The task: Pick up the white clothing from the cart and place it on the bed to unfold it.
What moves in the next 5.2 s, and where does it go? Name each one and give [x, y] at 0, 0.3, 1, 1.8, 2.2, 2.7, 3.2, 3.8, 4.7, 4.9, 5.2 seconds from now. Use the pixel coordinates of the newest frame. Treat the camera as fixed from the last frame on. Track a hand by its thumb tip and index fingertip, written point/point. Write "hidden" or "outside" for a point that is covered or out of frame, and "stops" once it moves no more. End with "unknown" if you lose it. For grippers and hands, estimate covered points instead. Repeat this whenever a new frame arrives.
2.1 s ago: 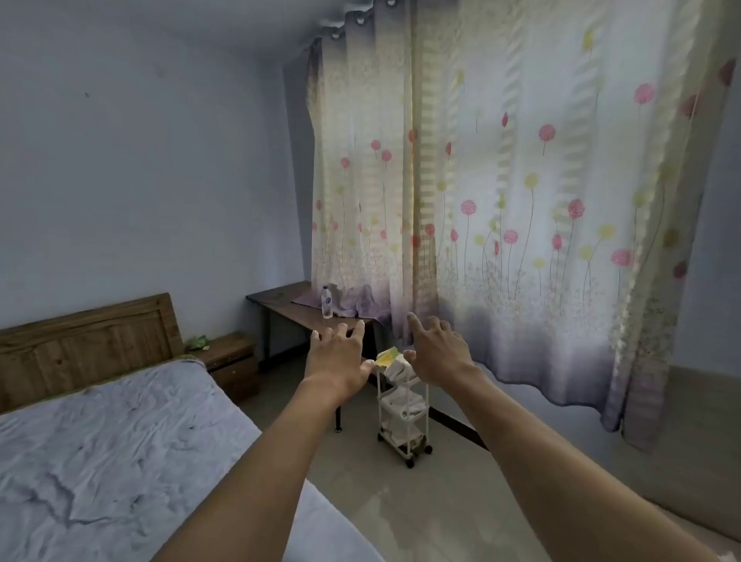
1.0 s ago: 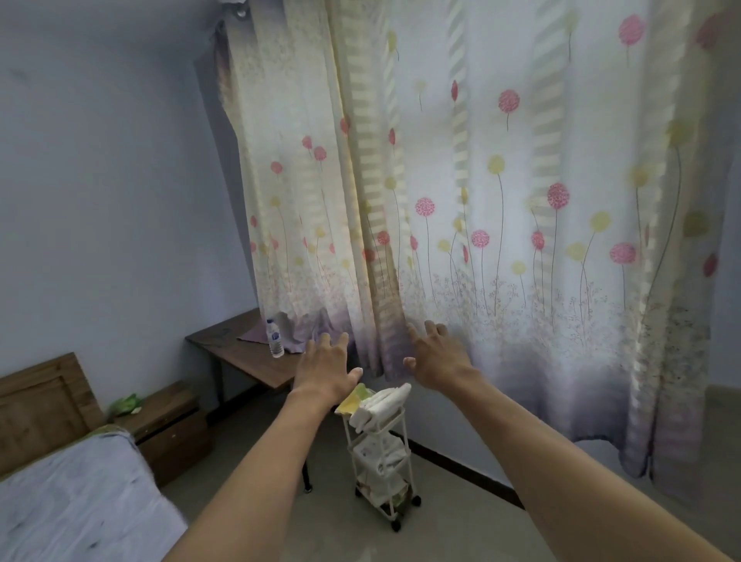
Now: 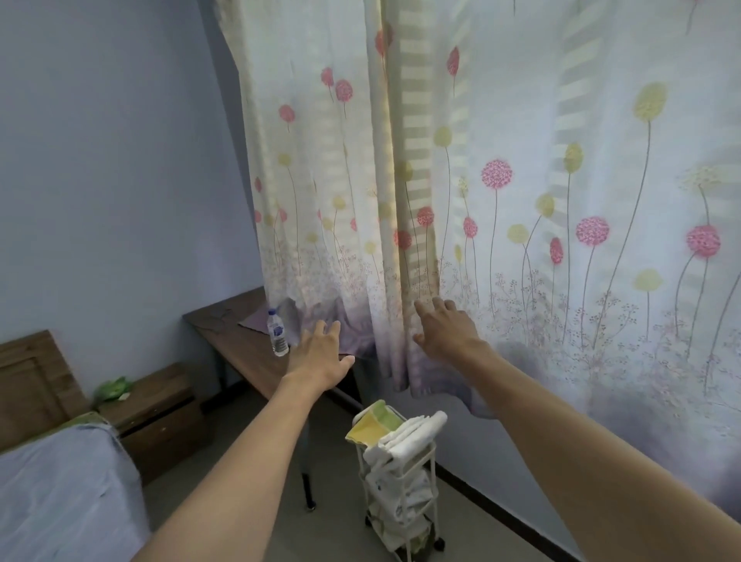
white patterned baby pants: [397, 439] [397, 439] [397, 439] [397, 439] [397, 439] [397, 439] [397, 439] [401, 438] [384, 397] [378, 382] [369, 350]
left hand: [355, 358]/[337, 322] [368, 309]/[352, 278] [362, 286]/[352, 265] [376, 290]/[374, 272] [393, 331]/[391, 317] [388, 416]/[389, 405] [396, 446]/[402, 437] [395, 448]/[402, 434] [385, 387]/[386, 385] [377, 370]/[376, 368] [364, 344]/[367, 337]
right hand: [415, 334]/[420, 302] [407, 293]/[411, 268] [395, 276]/[401, 261] [404, 287]/[413, 271] [422, 326]/[433, 313] [408, 417]/[422, 405] [397, 436]/[413, 426] [399, 438]/[407, 423] [393, 392]/[392, 378] [385, 374]/[383, 358] [374, 343]/[371, 328]

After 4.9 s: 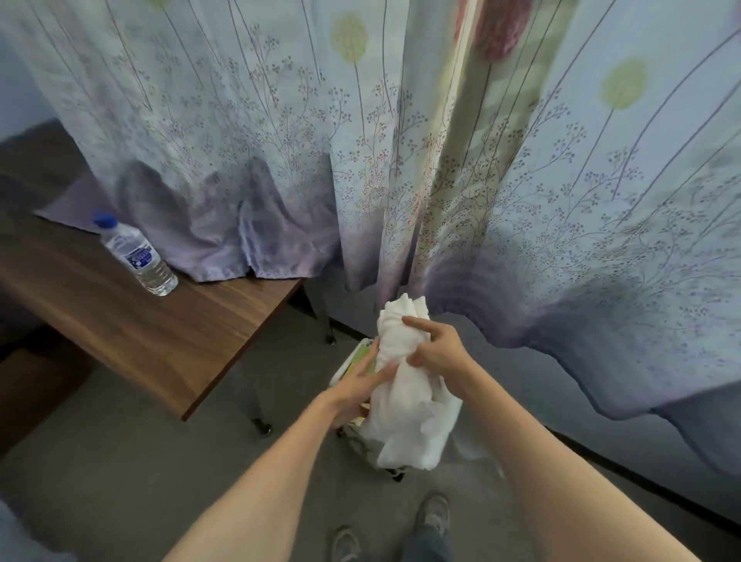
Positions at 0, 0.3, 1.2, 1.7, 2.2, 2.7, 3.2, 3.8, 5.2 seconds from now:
white patterned baby pants: [402, 377] [387, 337] [228, 200] [55, 321] hidden hidden hidden hidden hidden
left hand: [401, 359]/[382, 332] [381, 326]/[371, 292] [202, 173]/[181, 122] [20, 298]/outside unknown
right hand: [416, 364]/[401, 322] [402, 320]/[384, 277] [250, 181]/[225, 90] [112, 283]/[21, 142] unknown

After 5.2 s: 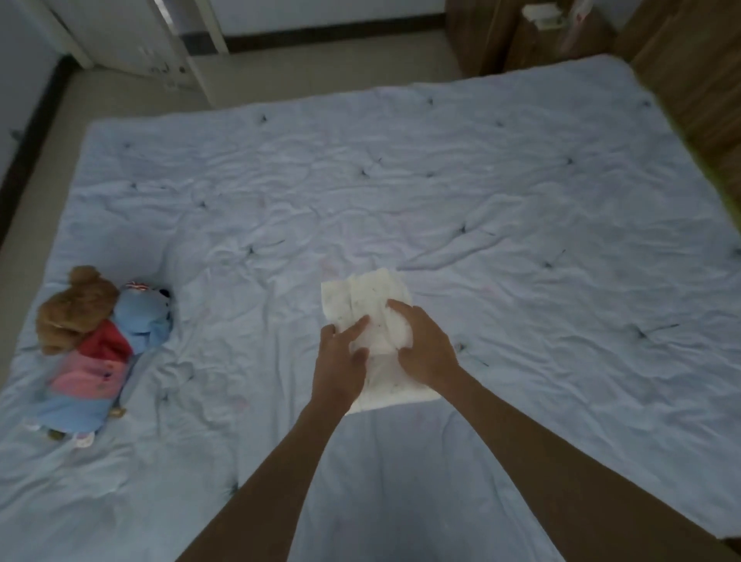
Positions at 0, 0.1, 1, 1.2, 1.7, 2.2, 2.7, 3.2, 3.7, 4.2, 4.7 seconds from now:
white patterned baby pants: [380, 340] [380, 350] [383, 377] [383, 377] [383, 377] [385, 380] [385, 382] [385, 383] [391, 386] [387, 390] [389, 401]
left hand: [359, 348]/[363, 315] [360, 358]/[365, 328] [372, 385]/[372, 357] [374, 385]/[373, 358] [382, 377]/[371, 347] [381, 363]/[368, 334] [379, 352]/[373, 334] [383, 364]/[376, 342] [391, 389]/[384, 364] [390, 421]/[383, 395] [397, 461]/[391, 431]
right hand: [408, 353]/[389, 304] [406, 364]/[388, 317] [403, 385]/[393, 349] [402, 384]/[394, 348] [390, 377]/[389, 334] [388, 364]/[385, 334] [388, 373]/[387, 338] [393, 381]/[391, 345] [398, 400]/[400, 363] [400, 438]/[399, 397] [401, 476]/[406, 435]

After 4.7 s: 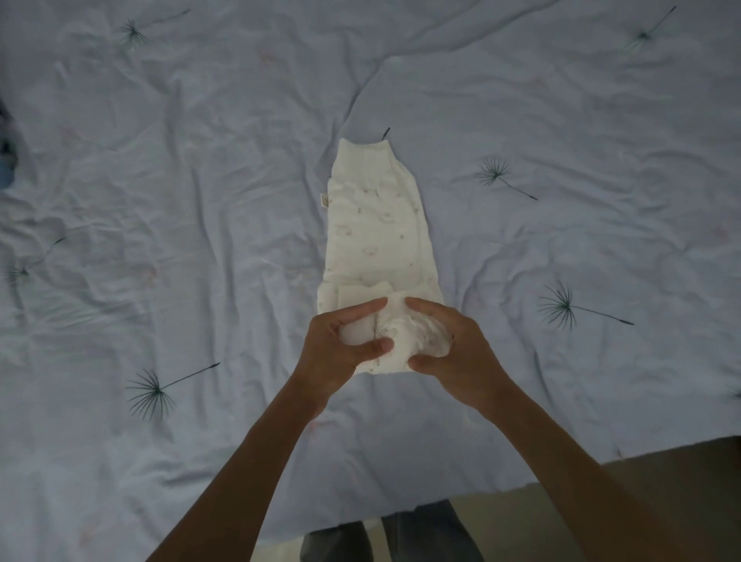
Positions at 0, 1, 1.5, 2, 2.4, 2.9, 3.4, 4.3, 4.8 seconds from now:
white patterned baby pants: [380, 264] [381, 271] [385, 286] [385, 305] [385, 305] [385, 305] [385, 305] [385, 305] [381, 298]
left hand: [395, 340]/[384, 300] [390, 398]/[391, 336] [384, 440]/[390, 379] [368, 444]/[330, 366] [324, 406]/[285, 329] [357, 377]/[331, 300] [403, 339]/[357, 280] [426, 346]/[360, 305] [426, 348]/[362, 317]
right hand: [402, 362]/[408, 305] [397, 400]/[421, 324] [396, 446]/[404, 382] [397, 430]/[414, 372] [422, 402]/[444, 349] [443, 337]/[453, 281] [466, 301]/[473, 241] [436, 293]/[393, 215] [421, 269]/[370, 218]

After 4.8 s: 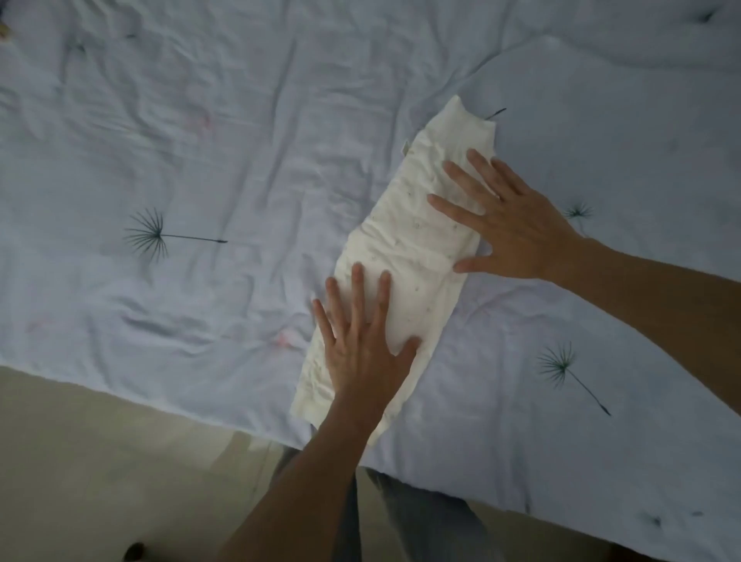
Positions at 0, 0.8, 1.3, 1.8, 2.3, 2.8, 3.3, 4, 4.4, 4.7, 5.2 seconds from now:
white patterned baby pants: [399, 267] [402, 265] [401, 266] [404, 268] [393, 258] [382, 225] [370, 222] [367, 241] stops
left hand: [417, 333]/[378, 273] [406, 338]/[373, 290] [384, 360]/[354, 305] [351, 359]/[318, 313] [312, 342]/[282, 297] [261, 311]/[235, 268] [226, 289]/[204, 242] [213, 280]/[184, 215] [170, 221]/[174, 173] [12, 127]/[13, 26] unknown
right hand: [455, 262]/[439, 186] [455, 228]/[428, 181] [450, 203]/[419, 161] [411, 179]/[386, 143] [361, 152]/[334, 112] [312, 131]/[302, 101] [299, 123]/[302, 100] [295, 130]/[296, 69] [319, 117]/[356, 58] [264, 47]/outside unknown

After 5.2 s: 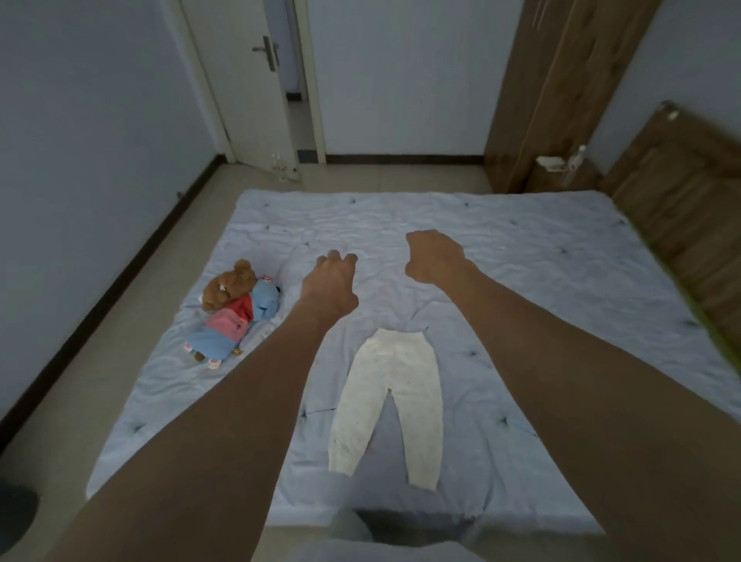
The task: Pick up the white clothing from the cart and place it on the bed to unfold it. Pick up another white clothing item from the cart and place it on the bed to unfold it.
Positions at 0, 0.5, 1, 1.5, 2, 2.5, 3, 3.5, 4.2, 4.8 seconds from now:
left hand: [348, 293]/[349, 260] [415, 230]/[419, 200] [462, 306]/[512, 237] outside unknown
right hand: [419, 262]/[414, 249] [497, 226]/[507, 199] [584, 361]/[630, 310] unknown

